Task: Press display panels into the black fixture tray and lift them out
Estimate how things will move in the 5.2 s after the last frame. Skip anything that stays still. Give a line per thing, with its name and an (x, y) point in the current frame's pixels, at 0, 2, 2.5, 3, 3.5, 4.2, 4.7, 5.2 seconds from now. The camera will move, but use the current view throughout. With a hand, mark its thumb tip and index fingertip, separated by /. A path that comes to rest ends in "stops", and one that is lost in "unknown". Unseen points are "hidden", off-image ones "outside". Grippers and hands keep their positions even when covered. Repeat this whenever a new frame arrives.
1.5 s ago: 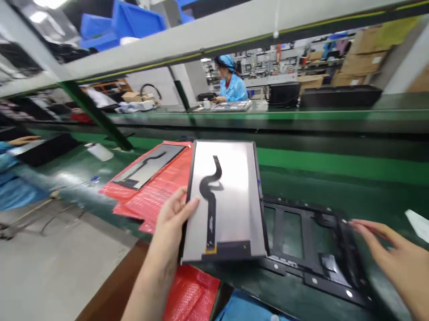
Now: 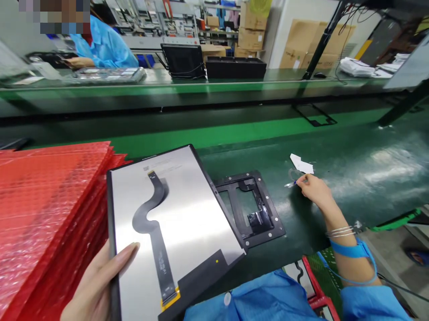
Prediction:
display panel with black glass front and silver back: (171, 230) (233, 219) (230, 216) (239, 213) (230, 218) (224, 216) (224, 213) (217, 211)
left hand: (137, 259)/(134, 223) (190, 241)/(179, 208) (191, 243)/(191, 218) (194, 243)/(192, 217) (201, 234)/(202, 212) (263, 228)/(262, 210) (234, 193)/(223, 183) (170, 184)/(171, 190)

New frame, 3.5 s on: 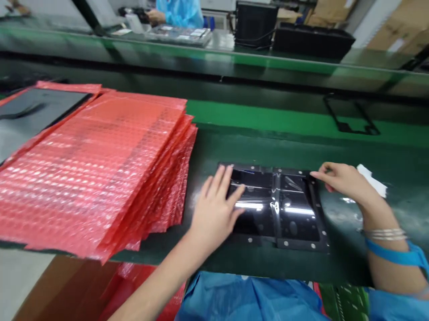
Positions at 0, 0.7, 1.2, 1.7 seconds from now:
display panel with black glass front and silver back: (271, 205) (266, 201) (272, 200) (270, 196)
left hand: (242, 209)/(248, 190) (311, 230)/(311, 211) (291, 184)/(280, 169) (231, 153)/(226, 158)
right hand: (307, 173)/(321, 182) (302, 172)/(316, 175) (312, 165)/(313, 178) (330, 157)/(319, 179)

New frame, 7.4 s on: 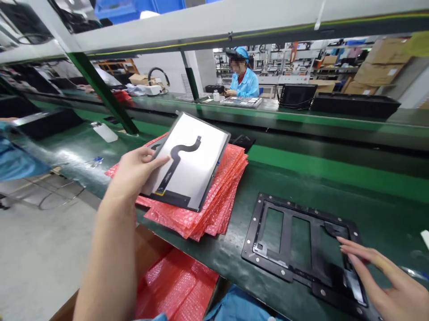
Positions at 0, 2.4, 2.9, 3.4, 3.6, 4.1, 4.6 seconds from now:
display panel with black glass front and silver back: (186, 160) hidden (323, 245) (318, 243) (325, 247) (323, 247) (316, 248)
left hand: (174, 157)/(161, 159) (254, 203)/(248, 183) (272, 239)/(265, 200) (272, 244)/(267, 204) (272, 243)/(269, 206) (270, 243)/(273, 219) (271, 241)/(273, 219)

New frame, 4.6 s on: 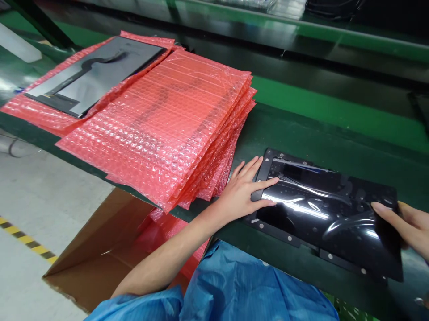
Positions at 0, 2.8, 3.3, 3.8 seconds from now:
display panel with black glass front and silver back: (332, 218) (327, 188) (342, 184) (371, 162)
left hand: (274, 206)/(278, 181) (283, 139)/(270, 168) (290, 137)/(290, 156) (329, 180)/(318, 168)

